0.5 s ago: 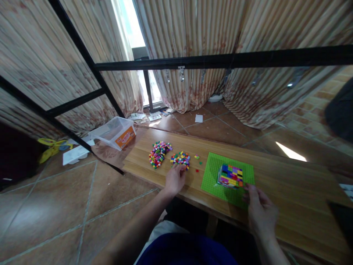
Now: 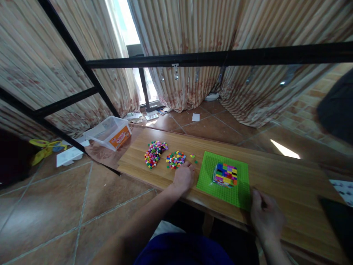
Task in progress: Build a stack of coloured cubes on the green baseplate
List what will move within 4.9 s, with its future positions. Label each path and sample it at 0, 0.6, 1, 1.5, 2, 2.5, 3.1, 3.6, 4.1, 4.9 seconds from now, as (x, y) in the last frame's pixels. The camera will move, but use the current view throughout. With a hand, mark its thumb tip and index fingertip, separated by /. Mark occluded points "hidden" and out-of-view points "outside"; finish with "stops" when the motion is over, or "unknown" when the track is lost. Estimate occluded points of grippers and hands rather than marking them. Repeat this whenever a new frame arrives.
small red brick: (207, 171) (229, 174) hidden hidden hidden hidden hidden hidden hidden hidden
left hand: (194, 171)/(196, 173) (224, 176)/(227, 178) (232, 180)/(232, 182) (232, 178)/(232, 181) (232, 184)/(232, 180) (233, 186)/(231, 184) (228, 183)/(230, 179) (189, 176)/(192, 175) (183, 170)/(184, 168) (196, 171)/(200, 172)

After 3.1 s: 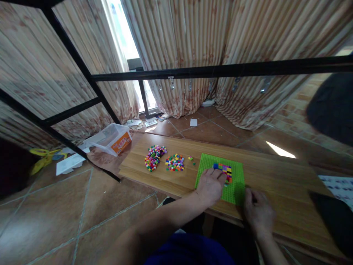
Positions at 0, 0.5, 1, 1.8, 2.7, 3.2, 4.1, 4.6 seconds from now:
left hand: (224, 181)/(225, 177) (187, 177)/(191, 176) (182, 171)/(182, 170) (194, 172)/(197, 172) (227, 181)/(229, 183) (226, 180)/(231, 181) (225, 183)/(231, 180) (182, 174)/(185, 173)

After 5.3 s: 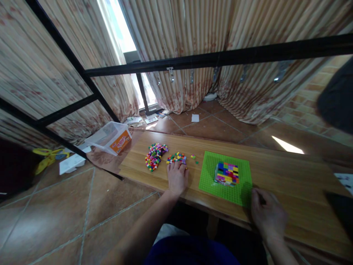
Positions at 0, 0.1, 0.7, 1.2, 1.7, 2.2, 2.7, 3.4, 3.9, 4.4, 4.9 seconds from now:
small magenta brick: hidden hidden (217, 175) (225, 174) (233, 174) (232, 173) (231, 173) (230, 172) hidden hidden hidden
left hand: (187, 170)/(187, 168) (187, 169)/(187, 169) (217, 177)/(218, 177) (231, 178)/(233, 178) (231, 178)/(233, 179) (227, 182)/(235, 178) (227, 182)/(235, 178) (211, 176)/(215, 170) (173, 171)/(177, 166) (184, 163)/(185, 160) (184, 164)/(185, 164)

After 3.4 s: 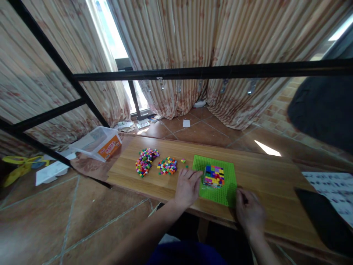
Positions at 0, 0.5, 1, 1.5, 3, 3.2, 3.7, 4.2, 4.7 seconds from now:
left hand: (200, 179)/(204, 174) (164, 176)/(167, 171) (175, 168)/(175, 165) (175, 168)/(175, 169) (204, 180)/(209, 179) (205, 179)/(210, 180) (200, 176)/(203, 174) (204, 178)/(208, 179) (207, 178)/(211, 172)

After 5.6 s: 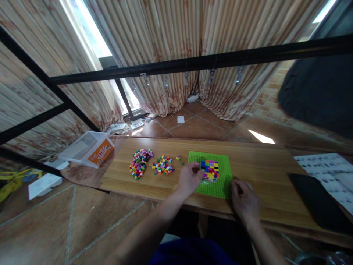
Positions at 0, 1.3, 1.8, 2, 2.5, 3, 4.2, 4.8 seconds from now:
small light blue brick: hidden hidden hidden hidden hidden (180, 178) (198, 193) (186, 204)
left hand: (202, 171)/(202, 167) (183, 181)/(186, 179) (168, 171)/(171, 168) (169, 166)/(171, 166) (169, 163)/(171, 163) (180, 181)/(182, 180) (172, 183)/(172, 183) (169, 177)/(172, 173)
right hand: (233, 183)/(232, 182) (233, 186)/(233, 184) (234, 186)/(234, 184) (234, 185)/(233, 184) (234, 185)/(233, 183) (240, 189)/(237, 186) (199, 193)/(198, 191) (185, 202)/(185, 199)

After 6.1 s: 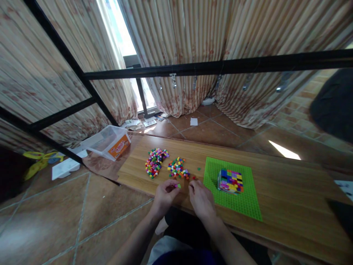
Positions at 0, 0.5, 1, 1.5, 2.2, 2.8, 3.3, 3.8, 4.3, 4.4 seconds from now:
small light blue brick: (197, 200) (192, 185) stops
small lime green brick: (179, 186) (184, 186) (190, 186) (195, 186) (208, 197) hidden hidden hidden hidden hidden
left hand: (181, 189)/(179, 186) (195, 201)/(191, 200) (183, 193)/(184, 191) (181, 184)/(186, 179) (210, 195)/(206, 192) (217, 180)/(219, 178) (225, 181)/(223, 176) stops
right hand: (192, 185)/(188, 189) (191, 198)/(188, 199) (198, 194)/(197, 195) (196, 187)/(195, 186) (210, 201)/(206, 197) (237, 186)/(233, 183) (233, 188)/(231, 182) (245, 185)/(243, 179) (234, 180)/(240, 174) (234, 180)/(239, 174)

